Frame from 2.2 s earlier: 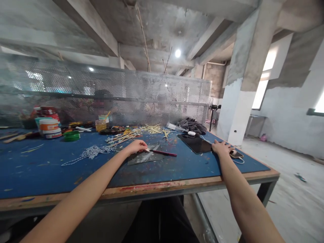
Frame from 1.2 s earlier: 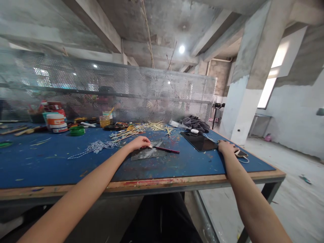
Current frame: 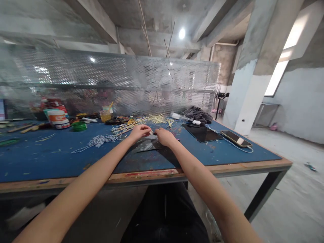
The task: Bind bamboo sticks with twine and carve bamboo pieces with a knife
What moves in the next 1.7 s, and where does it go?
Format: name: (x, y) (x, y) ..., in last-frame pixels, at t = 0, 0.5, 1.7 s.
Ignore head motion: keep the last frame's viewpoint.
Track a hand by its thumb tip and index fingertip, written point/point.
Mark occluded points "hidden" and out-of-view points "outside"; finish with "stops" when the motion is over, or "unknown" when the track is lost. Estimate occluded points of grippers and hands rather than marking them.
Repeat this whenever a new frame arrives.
carving knife with dark red handle: (156, 131) (157, 124) (154, 127)
small bamboo piece: (151, 133) (153, 124) (152, 126)
right hand: (154, 138)/(155, 134) (153, 129)/(155, 125) (151, 132)/(153, 129)

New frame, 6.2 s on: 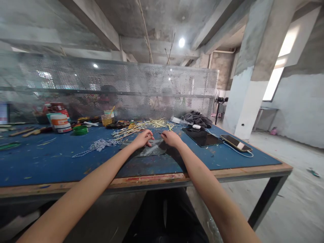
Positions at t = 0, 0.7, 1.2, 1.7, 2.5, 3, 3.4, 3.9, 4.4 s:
left hand: (154, 135)/(154, 135) (151, 131)/(150, 129) (152, 132)/(151, 130) (152, 132)/(150, 131) (152, 132)/(150, 130) (152, 133)/(151, 133) (153, 133)/(152, 132) (154, 131)/(155, 132) (154, 130)/(155, 132)

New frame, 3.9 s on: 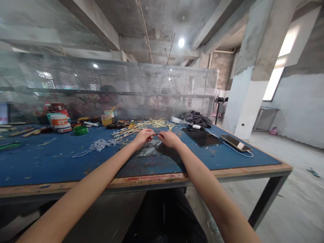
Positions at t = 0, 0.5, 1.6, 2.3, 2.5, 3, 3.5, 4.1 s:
carving knife with dark red handle: (158, 135) (157, 133) (169, 126) (178, 127) (179, 126) (177, 125) (172, 126) (161, 137)
small bamboo piece: (153, 134) (153, 132) (155, 130) (148, 129) (148, 129) (149, 130) (152, 133) (152, 135)
left hand: (155, 131)/(155, 132) (155, 130)/(156, 131) (154, 129)/(155, 130) (147, 127)/(149, 128) (147, 127)/(149, 128) (149, 128)/(150, 129) (152, 132)/(153, 133) (153, 132)/(154, 133)
right hand: (157, 140)/(159, 137) (155, 140)/(156, 137) (163, 131)/(165, 128) (174, 132)/(176, 129) (175, 131)/(178, 128) (173, 130)/(176, 126) (166, 130)/(169, 127) (158, 142)/(160, 138)

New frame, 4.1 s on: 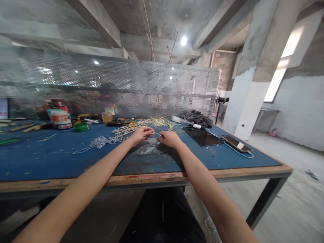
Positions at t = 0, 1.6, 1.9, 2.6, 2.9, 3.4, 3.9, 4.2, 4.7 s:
carving knife with dark red handle: (161, 136) (159, 139) (159, 140) (158, 140) (157, 141) (158, 142) (158, 141) (158, 141) (170, 128)
small bamboo piece: (153, 133) (156, 141) (156, 141) (155, 141) (154, 141) (154, 142) (154, 143) (154, 143) (151, 141)
left hand: (154, 131)/(154, 132) (158, 140)/(157, 141) (157, 140)/(157, 140) (156, 140)/(155, 141) (156, 140)/(154, 141) (153, 136)/(152, 138) (156, 142)/(155, 143) (156, 143)/(155, 143) (155, 139)/(154, 138)
right hand: (159, 140)/(161, 137) (158, 147)/(158, 143) (158, 147)/(158, 143) (157, 147)/(158, 144) (156, 148)/(156, 144) (157, 148)/(158, 144) (156, 147)/(158, 144) (157, 147)/(158, 143) (167, 135)/(170, 131)

